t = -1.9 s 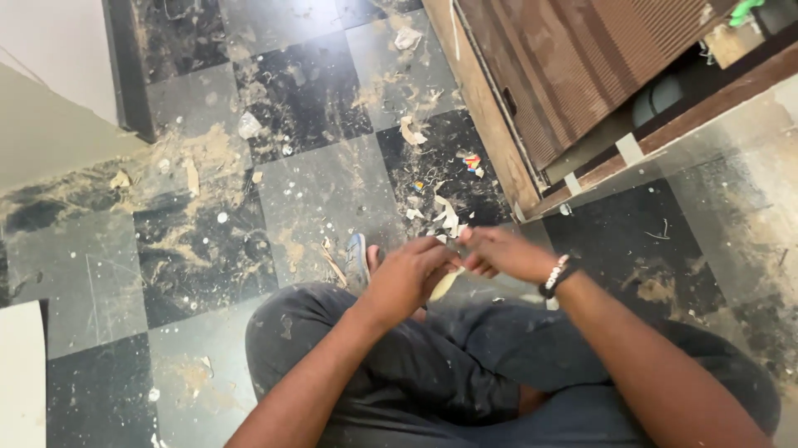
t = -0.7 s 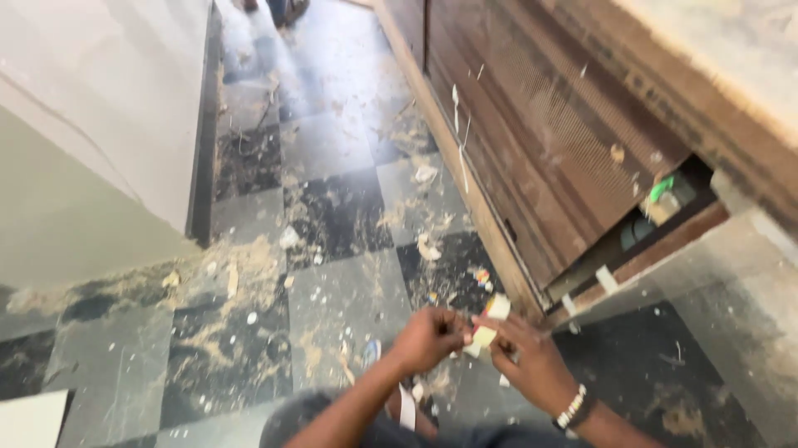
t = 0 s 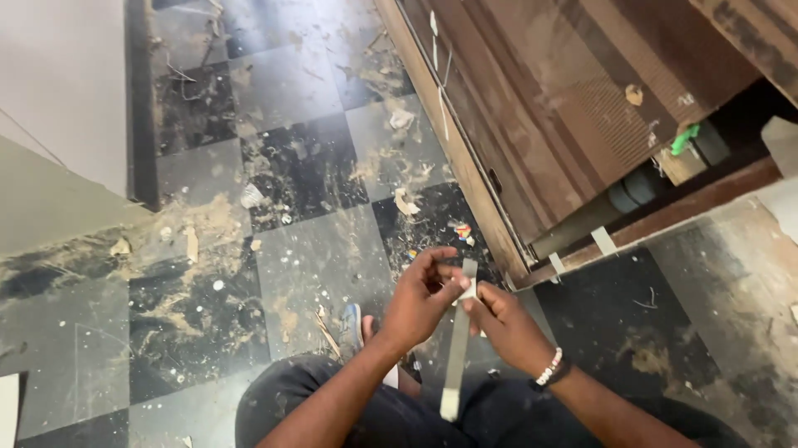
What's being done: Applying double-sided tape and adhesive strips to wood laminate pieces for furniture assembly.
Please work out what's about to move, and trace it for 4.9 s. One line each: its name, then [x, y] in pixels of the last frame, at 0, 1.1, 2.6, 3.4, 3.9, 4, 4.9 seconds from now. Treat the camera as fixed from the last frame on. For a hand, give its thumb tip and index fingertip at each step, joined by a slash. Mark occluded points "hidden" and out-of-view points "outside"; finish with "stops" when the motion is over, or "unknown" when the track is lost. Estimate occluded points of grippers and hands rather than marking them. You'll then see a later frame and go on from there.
roll of cream masking tape: [470, 296] [473, 297] [471, 285] [471, 283] [466, 286] [465, 283] [479, 277]
thin grey strip: [459, 339] [459, 302] [452, 284] [468, 291] [451, 298] [462, 293] [385, 270]
left hand: [466, 286]/[457, 258] [463, 316]/[462, 324] [453, 299]/[448, 288] [466, 306]/[458, 282] [458, 293]/[460, 311] [466, 312]/[453, 317] [399, 249]/[411, 274]
right hand: [465, 303]/[463, 313] [472, 287]/[473, 309] [471, 290]/[463, 299] [481, 283]/[473, 305] [473, 293]/[464, 301] [473, 293]/[473, 300] [487, 281]/[494, 295]

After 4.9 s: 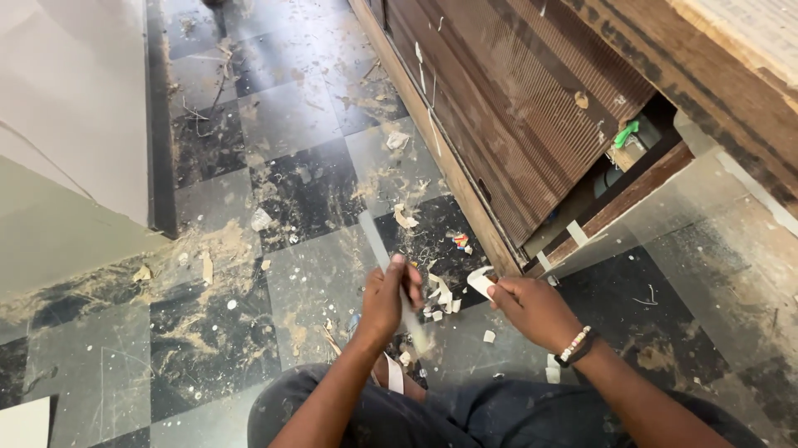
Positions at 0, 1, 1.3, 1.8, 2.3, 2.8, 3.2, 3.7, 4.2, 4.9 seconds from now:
roll of cream masking tape: [484, 285] [495, 308] [496, 321] [499, 301] [497, 299] [498, 277] [481, 282] [471, 287] [479, 312] [483, 294]
thin grey strip: [393, 280] [460, 302] [466, 303] [417, 273] [411, 273] [433, 286] [453, 299] [443, 305] [420, 318] [428, 310]
left hand: [406, 260]/[418, 284] [466, 305]/[469, 293] [467, 304]/[474, 286] [440, 269]/[433, 267] [419, 268]/[418, 261] [434, 269]/[437, 283] [453, 293]/[457, 292] [462, 293]/[458, 290] [456, 293]/[458, 288] [464, 309]/[476, 286]
right hand: [491, 288]/[499, 303] [482, 297]/[478, 300] [489, 288]/[479, 293] [496, 280]/[482, 279] [494, 279]/[482, 279] [491, 280]/[501, 237] [478, 288]/[474, 257] [469, 293]/[465, 265] [473, 292]/[465, 292] [482, 276]/[475, 300]

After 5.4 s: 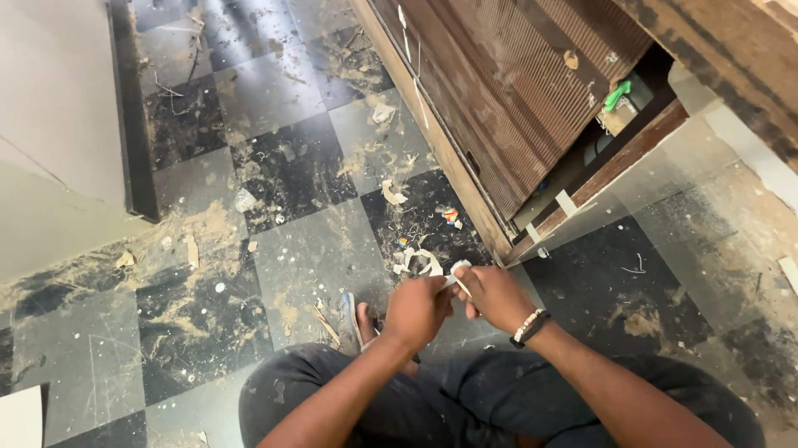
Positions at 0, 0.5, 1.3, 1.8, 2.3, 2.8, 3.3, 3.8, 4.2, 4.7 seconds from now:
thin grey strip: [421, 305] [418, 326] [428, 292] [405, 304] [437, 324] [429, 299] [428, 294] [438, 298] [444, 283] [447, 293]
left hand: [453, 293]/[449, 301] [448, 286]/[452, 299] [453, 269]/[449, 272] [451, 273]/[441, 272] [455, 283]/[448, 285] [443, 293]/[444, 291] [451, 288]/[452, 290] [449, 287]/[452, 290] [456, 285]/[454, 279] [450, 295]/[452, 283]

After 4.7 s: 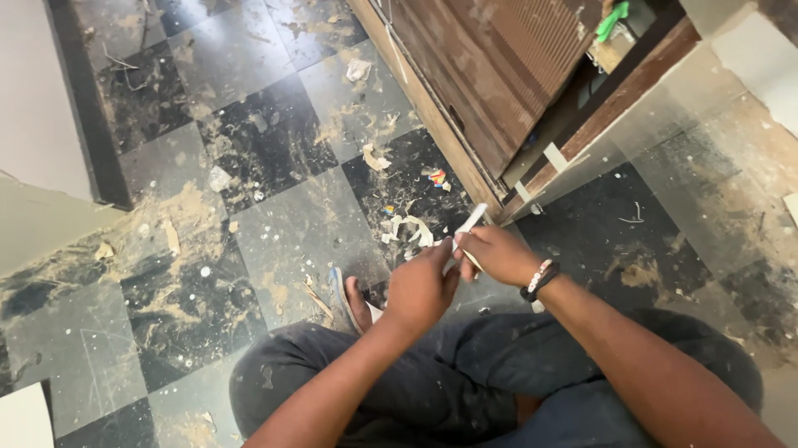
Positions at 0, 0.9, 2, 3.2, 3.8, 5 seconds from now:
roll of cream masking tape: [470, 256] hidden hidden [471, 269] [481, 261] [463, 278]
thin grey strip: [446, 264] [445, 252] [449, 251] stops
left hand: [449, 267]/[451, 254] [443, 267]/[443, 269] [445, 270]/[440, 272] [443, 268]/[442, 270] [445, 267]/[441, 269] [450, 283]/[442, 282]
right hand: [462, 237]/[461, 262] [443, 244]/[451, 270] [441, 246]/[457, 275] [455, 243]/[466, 275] [465, 234]/[474, 266] [447, 252]/[469, 279]

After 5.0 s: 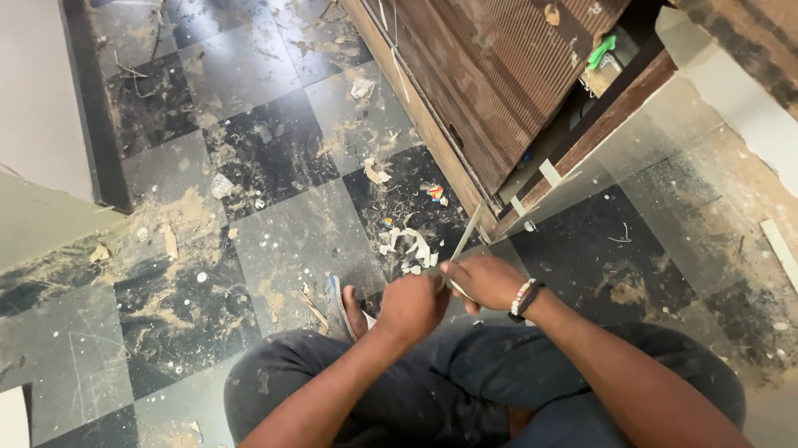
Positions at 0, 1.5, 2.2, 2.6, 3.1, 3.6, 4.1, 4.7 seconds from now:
roll of cream masking tape: [460, 289] [462, 270] [469, 261] [443, 296] [440, 274] [431, 277] [437, 273] [438, 271]
thin grey strip: [450, 263] [456, 248] [462, 238] [432, 255] [413, 244] [413, 251] [421, 242] [423, 254]
left hand: [447, 293]/[439, 292] [442, 288]/[430, 288] [439, 286]/[430, 284] [435, 264]/[431, 251] [425, 252]/[405, 245] [426, 248]/[404, 256] [427, 257]/[417, 251] [427, 260]/[412, 256]
right hand: [446, 263]/[465, 290] [437, 264]/[458, 288] [446, 264]/[461, 290] [430, 295]/[443, 313] [424, 304]/[434, 301] [410, 306]/[439, 296] [421, 293]/[421, 295] [413, 310]/[437, 303]

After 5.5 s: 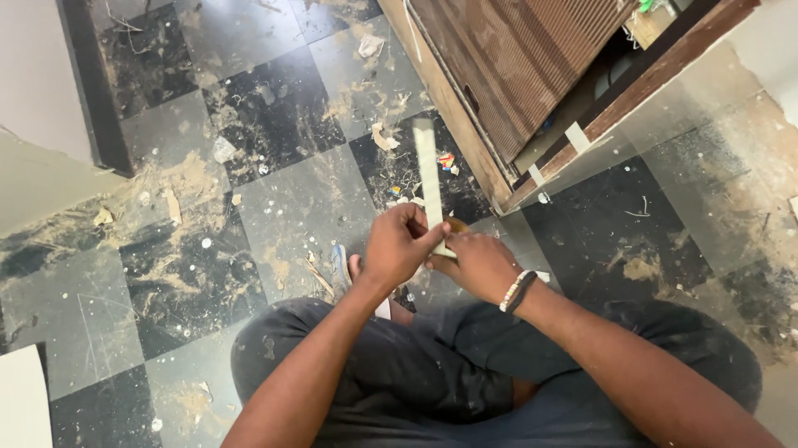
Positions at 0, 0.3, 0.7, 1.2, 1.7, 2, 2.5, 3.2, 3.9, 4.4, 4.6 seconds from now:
roll of cream masking tape: [451, 238] [455, 235] [455, 231] [454, 227] [471, 242] [480, 252] [495, 266] [495, 266] [495, 266] hidden hidden
thin grey strip: [431, 193] [431, 200] [430, 190] [394, 204] [326, 183] [450, 199] [589, 219] [598, 212] [648, 163] [642, 158] [644, 158]
left hand: [448, 229]/[425, 237] [440, 224]/[421, 228] [447, 239]/[434, 238] [421, 223]/[416, 238] [369, 201]/[371, 210] [443, 216]/[434, 204] [565, 250]/[561, 236] [584, 239]/[576, 232] [639, 203]/[635, 166] [657, 231]/[646, 175] [660, 232]/[646, 174]
right hand: [428, 263]/[447, 253] [431, 265]/[444, 263] [442, 248]/[447, 262] [433, 250]/[447, 251] [452, 261]/[456, 260] [461, 290]/[459, 251] [703, 184]/[688, 163] [652, 165]/[671, 136] [674, 149]/[671, 148] [677, 142]/[678, 139] [677, 141]/[681, 139]

